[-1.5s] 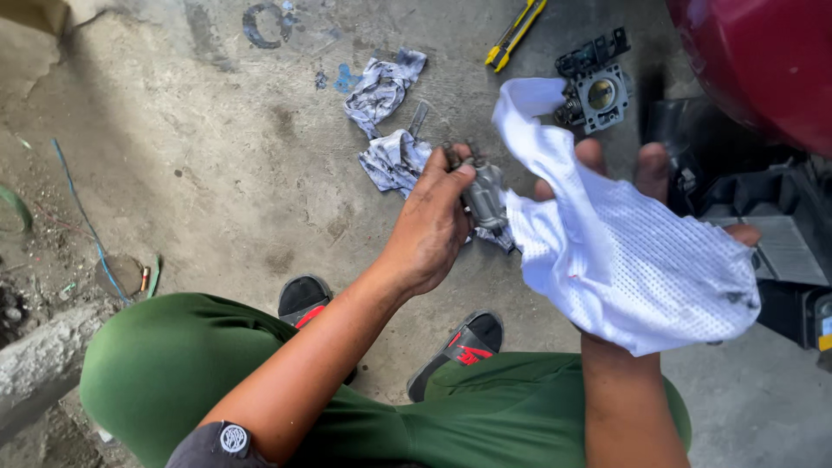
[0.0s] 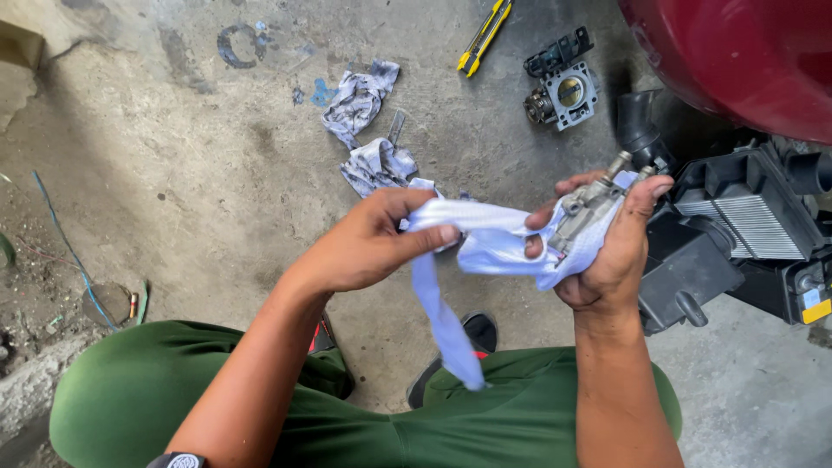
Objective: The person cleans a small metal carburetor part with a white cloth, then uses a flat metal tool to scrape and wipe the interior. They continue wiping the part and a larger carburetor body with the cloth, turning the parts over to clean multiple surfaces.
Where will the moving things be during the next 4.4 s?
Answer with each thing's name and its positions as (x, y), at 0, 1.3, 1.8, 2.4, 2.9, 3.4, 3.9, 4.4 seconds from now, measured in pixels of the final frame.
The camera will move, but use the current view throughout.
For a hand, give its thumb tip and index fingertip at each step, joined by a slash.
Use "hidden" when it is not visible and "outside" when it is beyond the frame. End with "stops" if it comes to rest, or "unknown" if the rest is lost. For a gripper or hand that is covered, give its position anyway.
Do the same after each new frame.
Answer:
small metal carburetor part: (585, 212) (502, 238) (451, 214) (437, 196) (441, 196) (428, 234) (459, 262) (450, 270)
long white mesh cloth: (501, 244) (516, 254) (493, 249) (479, 274) (518, 254) (548, 212) (519, 236) (569, 203)
left hand: (448, 244)/(458, 246) (522, 289)/(493, 216) (426, 188)/(448, 187) (419, 179)/(432, 166) (410, 177)/(425, 172) (405, 185)/(440, 204) (428, 194)/(470, 242) (413, 196)/(470, 246)
right hand: (665, 186)/(564, 190) (557, 212)/(512, 223) (492, 224)/(485, 208) (487, 252)/(479, 247) (539, 216)/(531, 207) (607, 207)/(587, 167) (507, 259)/(533, 244) (532, 205)/(564, 198)

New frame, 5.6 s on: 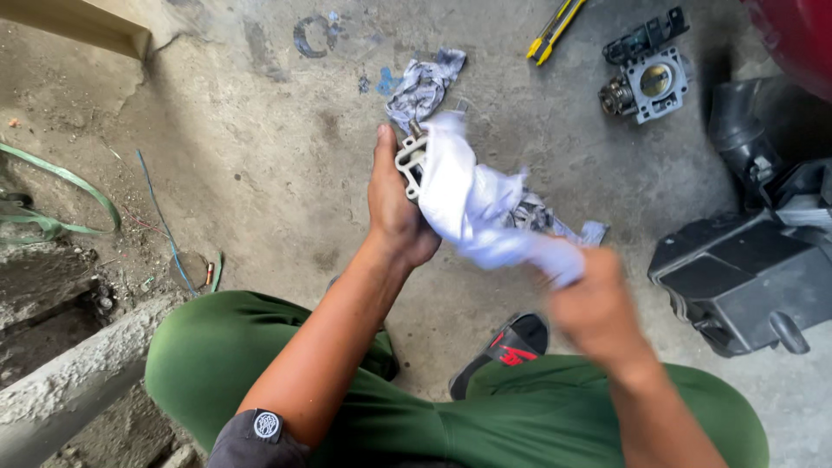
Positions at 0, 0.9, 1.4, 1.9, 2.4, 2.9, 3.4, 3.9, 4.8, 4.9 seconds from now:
small metal carburetor part: (415, 164) (436, 176) (465, 199) (474, 219) (476, 238) (476, 170) (390, 190) (406, 226) (402, 238) (400, 239)
long white mesh cloth: (474, 208) (529, 252) (601, 168) (511, 221) (604, 165) (561, 214) (469, 264) (446, 210) (428, 242) (419, 245)
left hand: (387, 129)/(451, 134) (384, 151)/(441, 150) (430, 163)/(482, 180) (451, 175)/(494, 194) (445, 143)/(504, 210) (457, 47)/(521, 136) (371, 130)/(419, 165) (383, 183)/(420, 208) (375, 190)/(415, 217) (374, 192)/(413, 221)
right hand: (555, 259)/(524, 227) (561, 281)/(540, 272) (594, 233)/(622, 225) (528, 257)/(513, 216) (645, 230)/(603, 164) (586, 287)/(579, 247) (541, 387)/(532, 341) (444, 226)/(448, 212) (434, 275)/(411, 254) (437, 275)/(415, 255)

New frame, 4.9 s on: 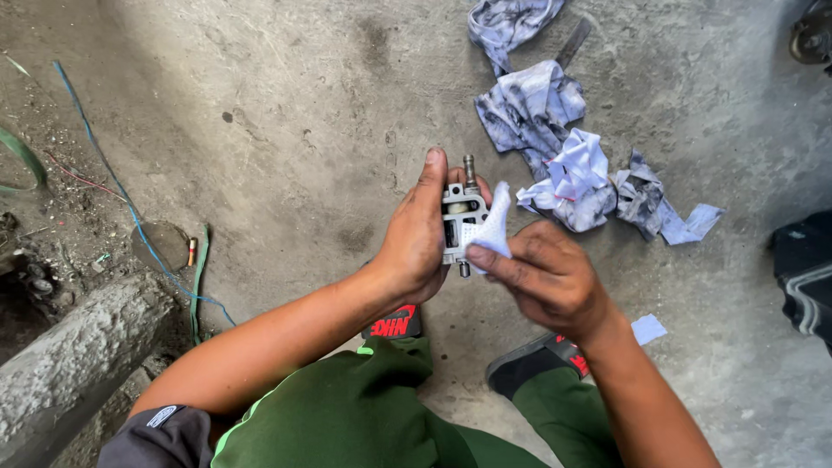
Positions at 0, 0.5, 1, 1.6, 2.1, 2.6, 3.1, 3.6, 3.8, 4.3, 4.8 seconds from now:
small metal carburetor part: (462, 221) (442, 216) (457, 209) (484, 217) (482, 207) (482, 207) (482, 204) (500, 199) (493, 195) (483, 190) (475, 187)
long white mesh cloth: (489, 230) (493, 240) (560, 212) (454, 179) (498, 198) (511, 187) (509, 185) (512, 170) (517, 164) (513, 165) (500, 165)
left hand: (428, 153)/(481, 196) (413, 142)/(466, 191) (440, 159)/(464, 145) (481, 178)/(498, 153) (453, 150)/(495, 159) (476, 161)/(500, 168) (470, 147)/(499, 167) (491, 176)/(513, 155) (492, 163)/(513, 144) (479, 145)/(491, 144) (467, 160)/(481, 147)
right hand: (507, 270)/(489, 247) (504, 256)/(493, 243) (578, 195)/(577, 177) (499, 208)/(500, 182) (522, 193)/(519, 182) (510, 207)/(526, 161) (503, 206)/(529, 154) (512, 196)/(543, 145) (514, 191)/(551, 135) (510, 189)/(559, 136) (500, 201)/(547, 177)

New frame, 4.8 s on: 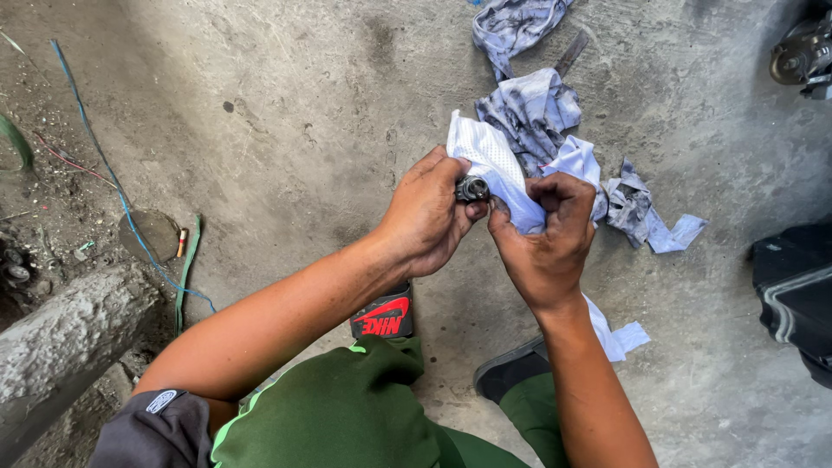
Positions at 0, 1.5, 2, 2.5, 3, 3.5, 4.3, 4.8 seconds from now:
small metal carburetor part: (472, 190) (479, 191) (464, 205) (471, 228) (515, 234) (532, 202) (540, 183) (551, 195)
long white mesh cloth: (497, 169) (629, 189) (516, 187) (564, 241) (529, 264) (488, 279) (487, 228) (448, 196)
left hand: (465, 163)/(479, 151) (477, 161)/(520, 165) (475, 169)/(523, 191) (467, 230)/(523, 185) (476, 183)/(533, 195) (520, 263)/(517, 176) (498, 233)/(492, 193) (425, 177)/(421, 126)
right hand: (495, 205)/(543, 182) (692, 176)/(680, 172) (497, 209)/(505, 191) (577, 167)/(577, 156) (556, 187)/(532, 205) (502, 230)/(491, 219) (547, 190)/(535, 173) (562, 190)/(545, 183)

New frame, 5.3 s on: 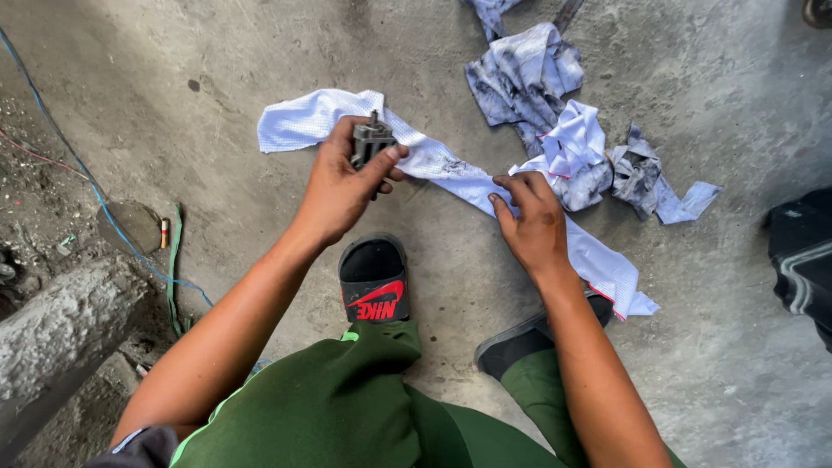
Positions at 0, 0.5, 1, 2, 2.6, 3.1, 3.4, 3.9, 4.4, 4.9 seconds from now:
small metal carburetor part: (373, 146) (452, 191) (450, 186) (459, 192) (466, 171) (473, 171) (453, 163) (455, 178) (463, 154) (465, 145)
long white mesh cloth: (455, 173) (504, 191) (501, 224) (498, 226) (472, 229) (475, 222) (459, 214) (453, 219) (465, 203) (466, 198)
flat metal blade tool: (568, 13) (568, 13) (568, 13) (568, 13) (568, 13) (568, 13) (568, 13) (564, 9) (515, 168) (511, 196)
left hand: (406, 135)/(397, 115) (390, 129)/(485, 154) (415, 169)/(468, 151) (409, 153)/(479, 154) (457, 207)/(472, 147) (474, 219)/(477, 141) (455, 182)/(469, 128) (463, 184)/(493, 137) (455, 179)/(468, 127) (457, 177)/(461, 114)
right hand: (493, 193)/(500, 174) (518, 224)/(530, 226) (543, 219)/(535, 207) (520, 222)/(533, 193) (469, 213)/(477, 193) (486, 200)/(497, 183) (505, 185)/(494, 163) outside (552, 181)/(582, 189) (527, 211)/(559, 216)

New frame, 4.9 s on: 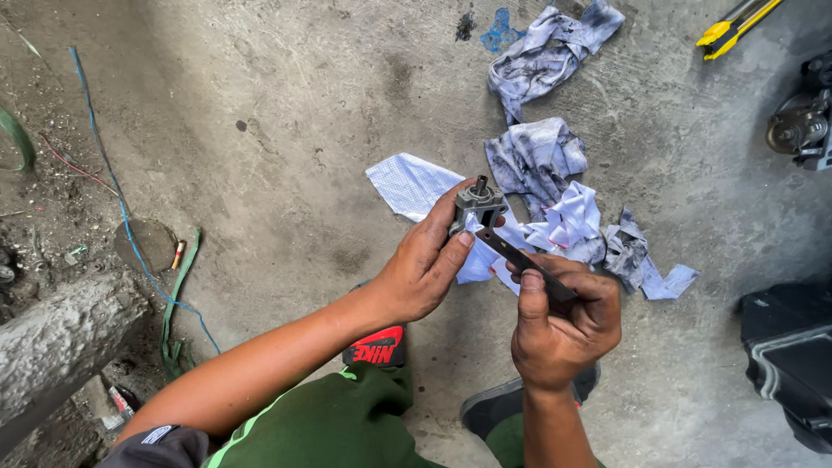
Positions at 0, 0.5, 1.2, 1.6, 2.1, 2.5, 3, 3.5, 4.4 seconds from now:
small metal carburetor part: (478, 208) (492, 213) (472, 198) (465, 190) (471, 205) (457, 193) (456, 183) (459, 197) (457, 197)
long white mesh cloth: (474, 256) (479, 255) (472, 245) (471, 239) (466, 251) (458, 236) (454, 228) (451, 235) (449, 240)
flat metal blade tool: (520, 261) (507, 259) (500, 248) (497, 253) (492, 254) (494, 245) (480, 235) (478, 244) (477, 233)
left hand: (469, 236)/(477, 181) (480, 253)/(481, 184) (467, 233)/(463, 173) (464, 232)/(450, 171) (461, 241)/(460, 176) (451, 232)/(452, 160) (453, 232)/(454, 147) (451, 246)/(456, 161) (440, 242)/(459, 160)
right hand: (530, 275)/(559, 283) (504, 268)/(526, 276) (505, 261)/(522, 266) (497, 268)/(514, 288) (491, 263)/(505, 262) (486, 251)/(505, 272) (473, 243)/(481, 239) (466, 251)/(479, 251) (482, 247)/(502, 258)

